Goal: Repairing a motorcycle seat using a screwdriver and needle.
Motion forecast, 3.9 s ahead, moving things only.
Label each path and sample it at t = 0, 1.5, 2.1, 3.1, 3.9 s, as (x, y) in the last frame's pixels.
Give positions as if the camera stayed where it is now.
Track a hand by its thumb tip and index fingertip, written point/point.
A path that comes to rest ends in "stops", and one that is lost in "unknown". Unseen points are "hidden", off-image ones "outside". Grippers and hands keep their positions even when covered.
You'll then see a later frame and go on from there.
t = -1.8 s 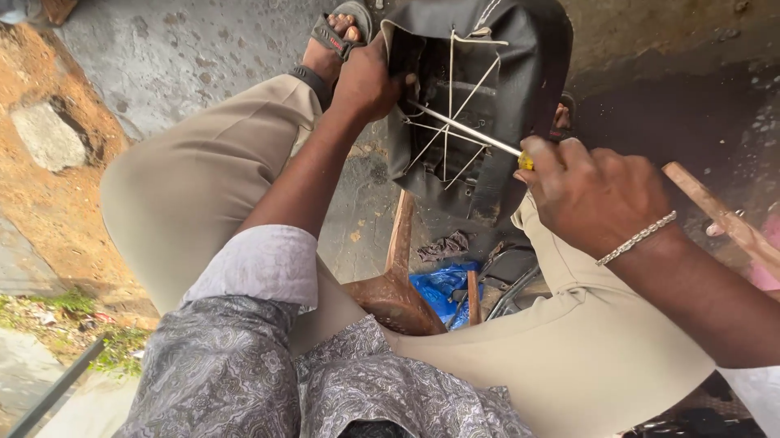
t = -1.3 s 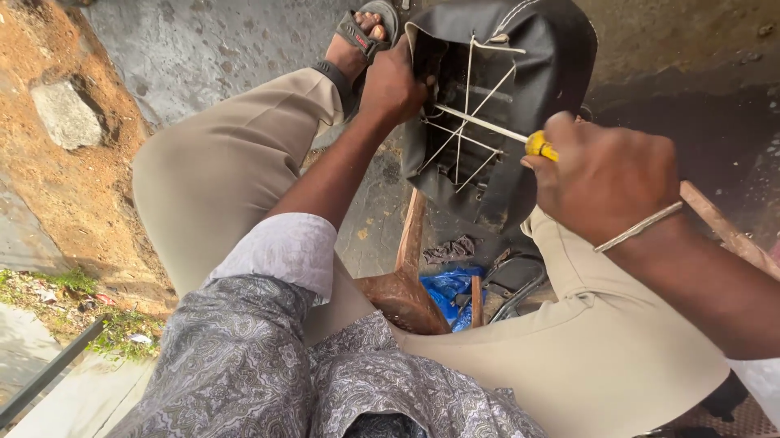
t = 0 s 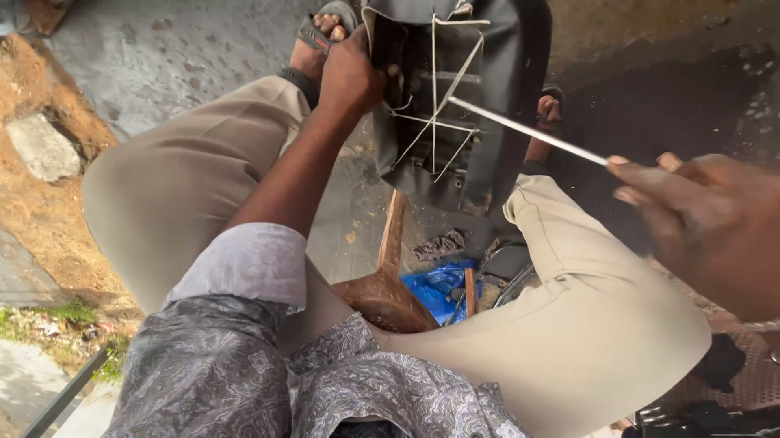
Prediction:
black leather seat with orange tag: (458, 97) (475, 83) (460, 109) (433, 131) (415, 129)
yellow-handled screwdriver: (591, 156) (561, 109) outside (463, 317) (413, 290)
left hand: (399, 71)/(381, 39) (431, 101)/(426, 87) (483, 147)/(489, 93) (440, 119)/(431, 90) (430, 115)/(412, 88)
right hand: (619, 206)/(619, 171) (533, 151)/(568, 112) (760, 248)/outside (468, 359)/(480, 326) (432, 343)/(431, 299)

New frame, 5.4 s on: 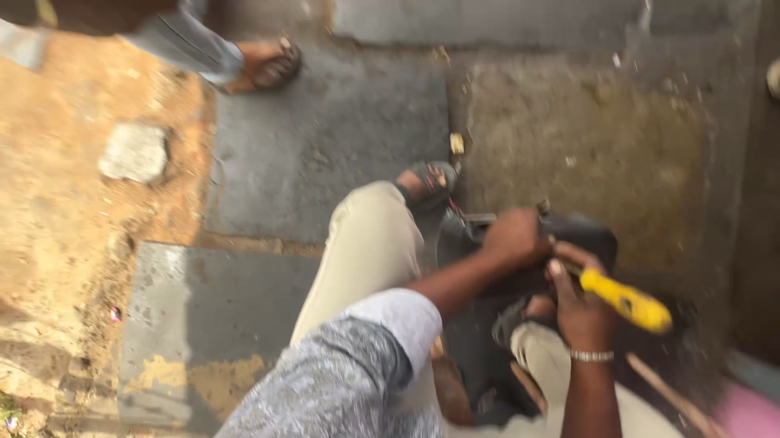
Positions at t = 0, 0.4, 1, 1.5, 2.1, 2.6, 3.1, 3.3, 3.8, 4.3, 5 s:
black leather seat with orange tag: (526, 253) (516, 256) (534, 241) (536, 241) (547, 249) (544, 245) (555, 250) (557, 248) (557, 242) (559, 236) (517, 225)
yellow-handled screwdriver: (594, 281) (601, 284) (659, 267) (650, 279) (738, 325) (642, 303) (633, 333) (627, 356) (610, 417) hidden hidden
left hand: (550, 232)/(534, 214) (544, 239)/(519, 228) (559, 223)/(535, 212) (560, 221)/(537, 208) (562, 222)/(543, 207) (550, 225)/(552, 200) (560, 225)/(562, 208) (563, 231)/(571, 208) (559, 220)/(568, 201) (558, 222)/(562, 200) (523, 200)/(528, 176)
right hand: (550, 263)/(564, 244) (547, 260)/(550, 252) (607, 243)/(609, 236) (607, 247)/(605, 240) (709, 301)/(710, 301) (634, 304)/(626, 304) outside outside outside unknown

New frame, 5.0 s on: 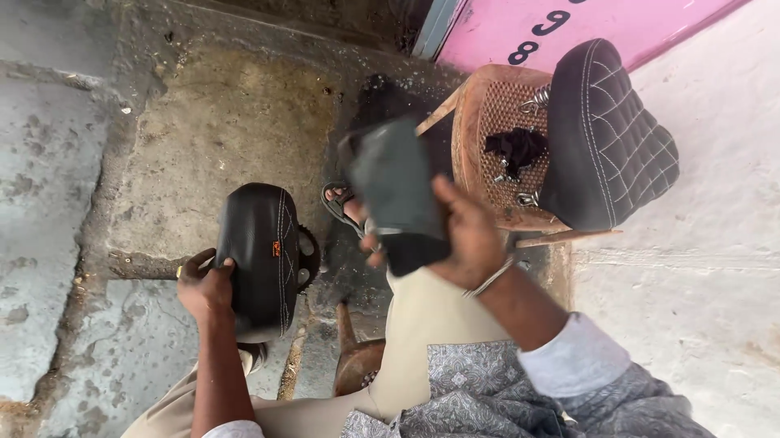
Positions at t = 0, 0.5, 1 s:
black smartphone: (397, 195) (482, 162) (478, 164)
right hand: (433, 186)/(374, 207) (488, 193)/(475, 156) (498, 188)/(474, 159)

